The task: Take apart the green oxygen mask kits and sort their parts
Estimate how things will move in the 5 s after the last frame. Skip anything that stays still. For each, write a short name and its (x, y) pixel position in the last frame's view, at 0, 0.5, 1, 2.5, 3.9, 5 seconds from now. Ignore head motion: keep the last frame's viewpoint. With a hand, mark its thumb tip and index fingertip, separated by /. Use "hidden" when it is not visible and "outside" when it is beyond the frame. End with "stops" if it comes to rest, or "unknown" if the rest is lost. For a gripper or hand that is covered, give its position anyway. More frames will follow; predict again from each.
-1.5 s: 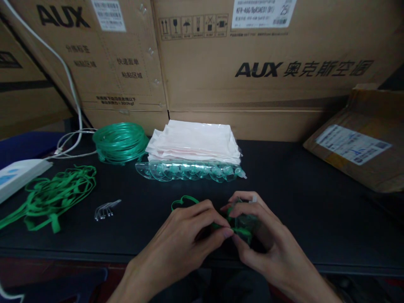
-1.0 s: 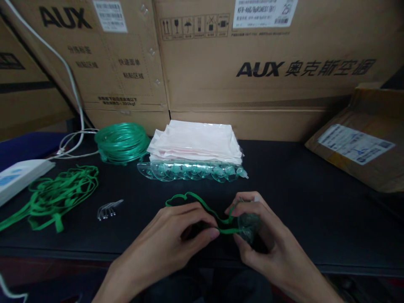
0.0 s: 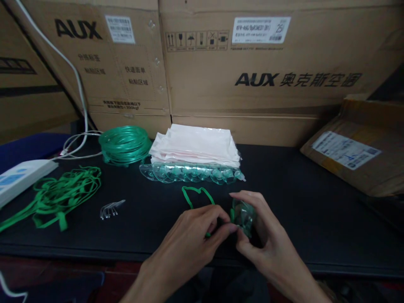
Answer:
clear green oxygen mask: (244, 215) (243, 222) (244, 220) (241, 221) (251, 211) (245, 215)
green elastic strap: (199, 193) (198, 193) (199, 195) (202, 194) (140, 177) hidden
left hand: (233, 225)/(229, 230) (225, 229)/(222, 237) (228, 230)/(224, 241) (226, 232)/(222, 242) (121, 168)/(125, 164) (233, 219)/(234, 219)
right hand: (242, 231)/(231, 200) (239, 233)/(224, 203) (236, 226)/(225, 200) (236, 227)/(224, 202) (239, 211)/(238, 189) (224, 232)/(245, 192)

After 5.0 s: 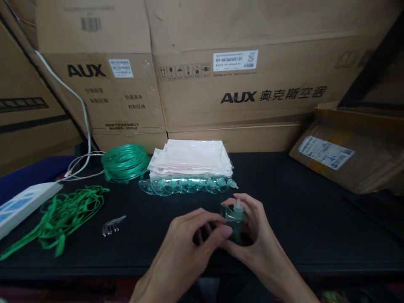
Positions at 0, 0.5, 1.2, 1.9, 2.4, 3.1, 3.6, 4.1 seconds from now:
clear green oxygen mask: (234, 221) (217, 231) (223, 215) (224, 219) (225, 220) (227, 221) (228, 223) (231, 219)
metal nose clip: hidden (216, 249) (216, 215) (216, 219) (219, 221) (221, 221) (221, 223) (225, 218)
left hand: (223, 225)/(226, 225) (211, 212)/(217, 214) (214, 214)/(221, 215) (215, 221)/(220, 217) (218, 224)/(222, 213) (219, 225)/(222, 212) (218, 226)/(222, 220) (217, 221)/(218, 224)
right hand: (217, 238)/(234, 199) (224, 228)/(226, 207) (224, 217)/(243, 214) (224, 224)/(220, 213) (225, 227)/(220, 212) (224, 226)/(219, 211) (226, 229)/(220, 215) (227, 221)/(222, 212)

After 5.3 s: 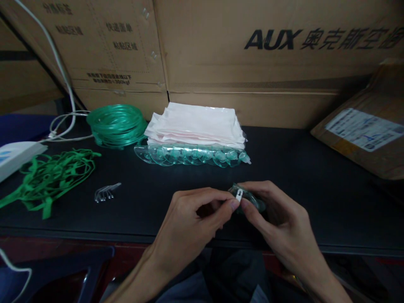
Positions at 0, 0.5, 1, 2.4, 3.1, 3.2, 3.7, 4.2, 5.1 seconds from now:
clear green oxygen mask: (248, 199) (246, 199) (250, 202) (246, 200) (242, 204) (244, 202) (240, 201) (240, 202) (233, 203)
metal nose clip: (239, 195) (237, 194) (239, 197) (237, 194) (232, 199) (229, 197) (225, 197) (223, 199) (144, 192)
left hand: (235, 204)/(239, 210) (233, 201)/(236, 208) (235, 205)/(238, 211) (234, 201)/(236, 207) (229, 211)/(237, 188) (226, 208)/(235, 186) (224, 208)/(232, 189) (221, 208)/(230, 192) (149, 200)/(156, 183)
right hand: (241, 201)/(235, 192) (239, 202)/(232, 188) (241, 202)/(234, 196) (241, 197)/(231, 190) (243, 193)/(237, 193) (236, 202)/(234, 189) (233, 207)/(233, 192) (232, 206)/(230, 194) (228, 208)/(228, 195)

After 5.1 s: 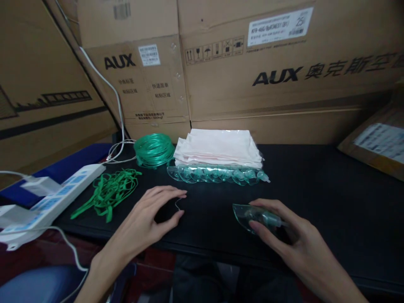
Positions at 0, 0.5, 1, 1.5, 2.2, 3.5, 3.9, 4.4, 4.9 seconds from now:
clear green oxygen mask: (255, 219) (255, 221) (254, 219) (289, 176) (265, 175) hidden hidden hidden hidden
metal nose clip: (179, 204) (151, 204) (143, 207) hidden hidden hidden hidden hidden hidden
stack of nested green masks: (227, 176) (227, 176) (227, 176) (227, 176) (235, 175) (220, 173) (221, 175) (224, 175) (248, 185)
left hand: (182, 211)/(187, 197) (157, 212)/(159, 193) (140, 216)/(145, 198) (193, 192)/(198, 179) (249, 177)/(250, 166) (211, 174)/(213, 165) (212, 176)/(215, 167) (211, 177)/(215, 167) (211, 175)/(215, 164)
right hand: (251, 223)/(249, 210) (252, 223)/(250, 212) (251, 222)/(248, 208) (291, 178)/(285, 165) (272, 171)/(261, 170) (233, 179)/(228, 168) (233, 181)/(226, 170) (234, 180)/(229, 171) (243, 191)/(238, 179)

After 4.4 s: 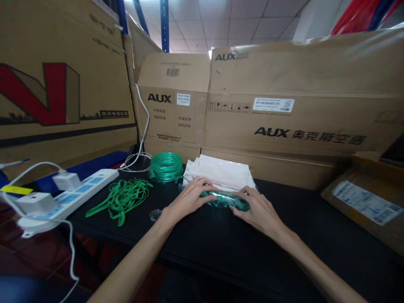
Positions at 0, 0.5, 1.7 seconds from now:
stack of nested green masks: (226, 200) (246, 213) (204, 205)
left hand: (216, 200)/(220, 192) (217, 198)/(220, 189) (184, 203)/(186, 193)
right hand: (235, 206)/(230, 198) (242, 217)/(238, 206) (220, 214)/(217, 202)

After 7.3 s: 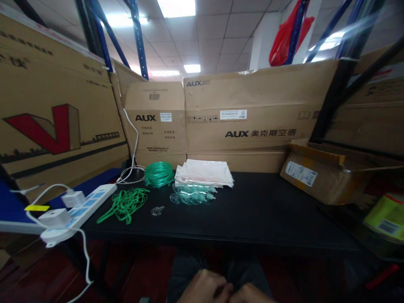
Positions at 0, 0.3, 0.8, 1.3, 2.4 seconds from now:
left hand: (227, 287)/(226, 298) (202, 206)/(201, 206) (195, 193)/(196, 189) (196, 192)/(193, 189) (199, 195)/(199, 185)
right hand: (226, 283)/(223, 273) (223, 201)/(222, 205) (207, 193)/(207, 188) (206, 195)/(206, 190) (211, 188)/(212, 183)

